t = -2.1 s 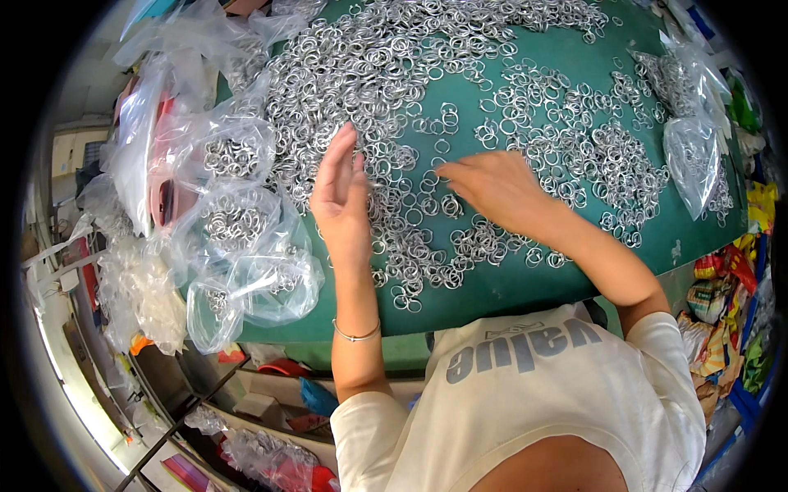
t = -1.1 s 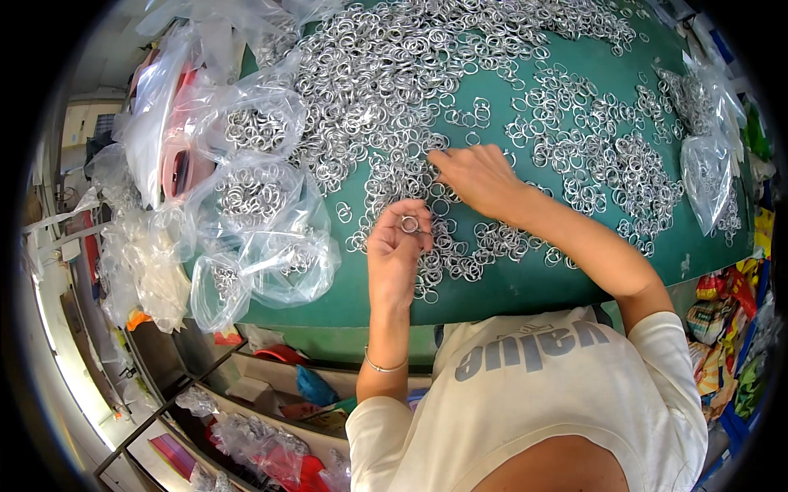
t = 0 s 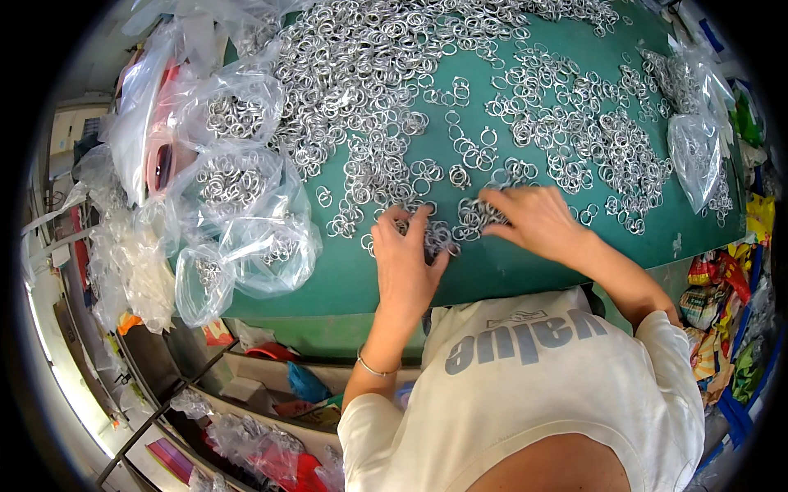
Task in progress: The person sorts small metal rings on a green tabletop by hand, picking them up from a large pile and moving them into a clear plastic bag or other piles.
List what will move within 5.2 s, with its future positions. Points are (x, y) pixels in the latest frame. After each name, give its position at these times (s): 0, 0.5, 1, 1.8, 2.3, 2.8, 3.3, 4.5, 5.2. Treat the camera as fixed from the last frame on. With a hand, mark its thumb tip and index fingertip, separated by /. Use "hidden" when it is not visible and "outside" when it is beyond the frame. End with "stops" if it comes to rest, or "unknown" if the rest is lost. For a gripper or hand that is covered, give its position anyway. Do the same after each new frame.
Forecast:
left hand: (443, 248)/(424, 209) (385, 219)/(387, 207) (411, 250)/(370, 216) (358, 227)/(353, 207) (382, 221)/(370, 196) (365, 192)/(359, 173) (362, 186)/(348, 181) (393, 229)/(386, 211) (377, 226)/(359, 208)
right hand: (493, 225)/(492, 195) (577, 141)/(576, 134) (454, 256)/(437, 216) (493, 181)/(486, 161) (503, 154)/(497, 138) (413, 124)/(405, 115) (433, 158)/(437, 139) (473, 135)/(472, 129) (387, 141)/(384, 132)

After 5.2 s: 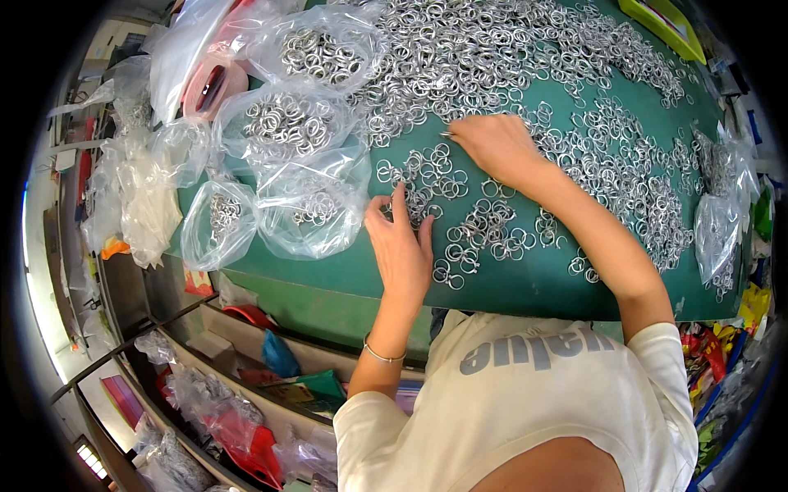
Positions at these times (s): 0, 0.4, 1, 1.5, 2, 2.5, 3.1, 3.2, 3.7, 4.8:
small bunch of silver rings: hidden (419, 205) (398, 230) (414, 228) (418, 217) (418, 217) (418, 217) (418, 217) (418, 217) hidden
small cluster of silver rings: hidden hidden hidden hidden hidden hidden (479, 207) (497, 194) (499, 223) (507, 198)
left hand: (426, 217)/(415, 193) (418, 213)/(415, 195) (394, 233)/(398, 219) (406, 237)/(410, 211) (448, 258)/(425, 227) (447, 258)/(448, 242) (470, 251)/(457, 227) (465, 249)/(453, 231) (499, 239)/(491, 219) (454, 247)/(450, 226)
right hand: (459, 137)/(457, 128) (467, 156)/(455, 141) (467, 195)/(457, 176) (470, 189)/(469, 179) (497, 166)/(503, 165) (522, 177)/(526, 176) (483, 207)/(487, 197) (495, 202)/(502, 193) (504, 225)/(505, 225) (512, 192)/(517, 209)

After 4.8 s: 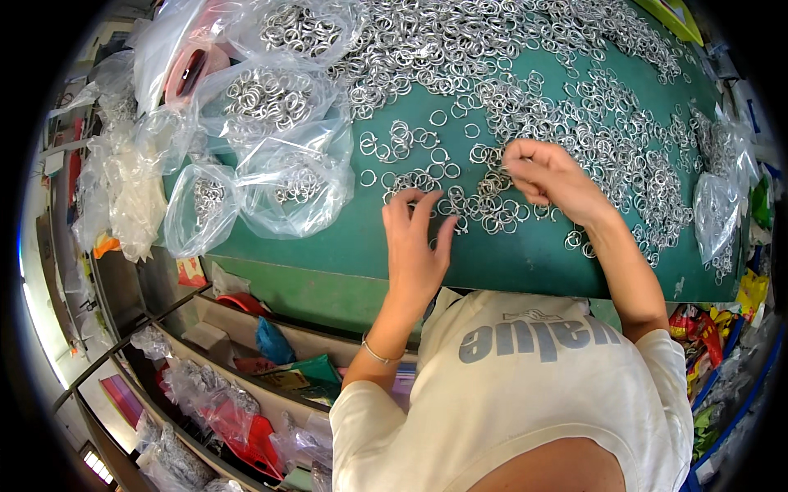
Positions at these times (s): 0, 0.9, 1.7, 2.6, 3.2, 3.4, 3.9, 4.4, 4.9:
handful of silver rings: hidden hidden hidden hidden hidden (647, 161) (689, 227) hidden hidden
left hand: (445, 220)/(440, 198) (422, 210)/(416, 200) (417, 199)/(415, 196) (457, 174)/(460, 163) (555, 173)/(587, 161) (552, 168)/(584, 151) (595, 166)/(628, 158) (612, 159)/(640, 160) (593, 163)/(617, 163)
right hand: (504, 161)/(510, 178) (536, 186)/(535, 174) (558, 205)/(557, 200) (642, 216)/(650, 179) (669, 197)/(672, 171) (651, 166)/(653, 160) (693, 205)/(684, 210) (626, 221)/(630, 195) (658, 210)/(665, 202)

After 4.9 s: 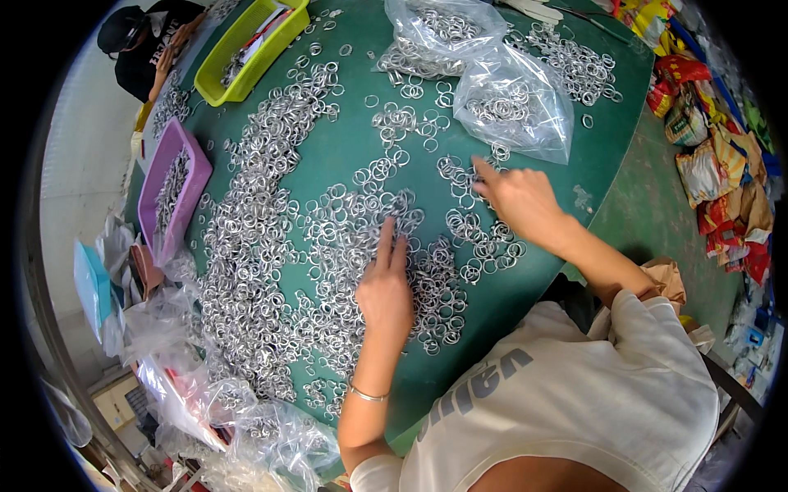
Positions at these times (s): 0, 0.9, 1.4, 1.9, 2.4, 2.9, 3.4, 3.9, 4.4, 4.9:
left hand: (386, 274)/(399, 239) (376, 296)/(377, 284) (365, 297)/(367, 278) (419, 310)/(416, 300) (401, 345)/(411, 329) (423, 333)/(431, 299) (368, 309)/(359, 288) (394, 301)/(392, 293) (396, 309)/(385, 271) (366, 327)/(357, 285)
right hand: (475, 194)/(474, 171) (491, 197)/(490, 172) (508, 213)/(504, 190) (487, 207)/(492, 182) (484, 218)/(472, 205) (433, 231)/(403, 229) (424, 272)/(412, 270) (404, 232)/(363, 234) (413, 224)/(379, 230) (433, 274)/(407, 283)

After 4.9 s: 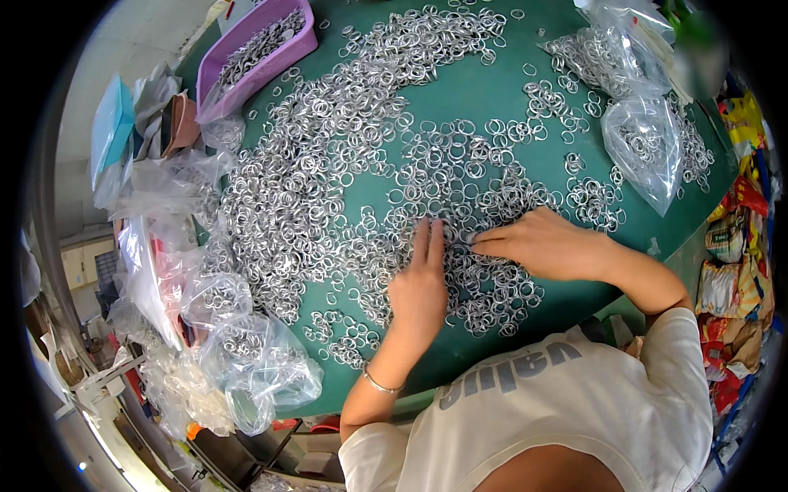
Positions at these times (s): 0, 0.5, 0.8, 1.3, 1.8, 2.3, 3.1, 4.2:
silver metal ring: hidden hidden hidden hidden hidden hidden (516, 85) (534, 139)
left hand: (421, 272)/(436, 226) (402, 287)/(411, 246) (402, 277)/(418, 245) (376, 222)/(375, 202) (376, 222)/(375, 205) (495, 137)/(495, 119) (522, 82)/(527, 77) (538, 135)/(545, 127)
right hand: (519, 250)/(489, 247) (522, 217)/(485, 202) (562, 143)/(535, 117) (572, 162)/(547, 135) (575, 119)/(573, 91) (570, 101)/(572, 90) (593, 105)/(591, 102) (603, 135)/(601, 122)

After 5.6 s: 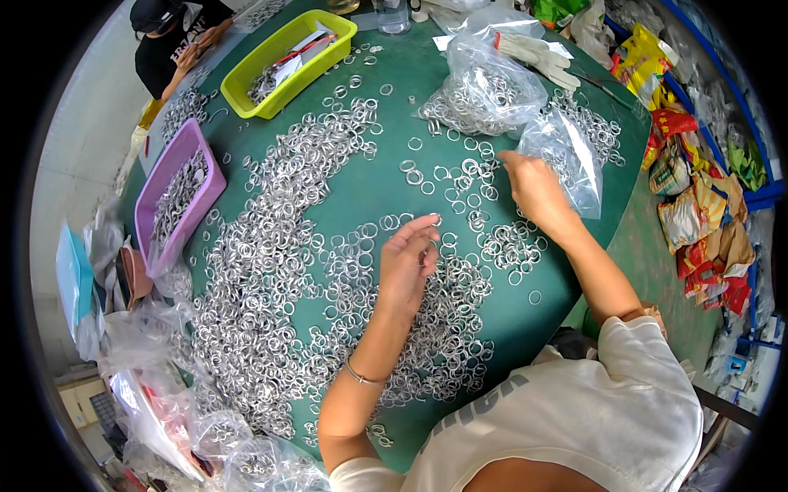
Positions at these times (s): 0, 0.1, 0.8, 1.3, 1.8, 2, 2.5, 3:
silver metal ring: (435, 220) (435, 220) (412, 221) hidden hidden hidden hidden hidden
silver metal ring: hidden hidden hidden hidden hidden hidden (408, 231) (398, 280)
left hand: (430, 238)/(437, 219) (429, 237)/(436, 219) (407, 230)/(412, 212) (394, 206)/(409, 193) (403, 242)/(415, 226) (415, 257)/(416, 239) (407, 229)/(403, 219) (394, 281)/(394, 269)
right hand: (518, 175)/(506, 161) (513, 177)/(504, 165) (495, 205)/(461, 185) (479, 171)/(449, 156) (484, 209)/(448, 197) (490, 223)/(466, 215) (431, 200)/(423, 193) (413, 251)/(409, 262)

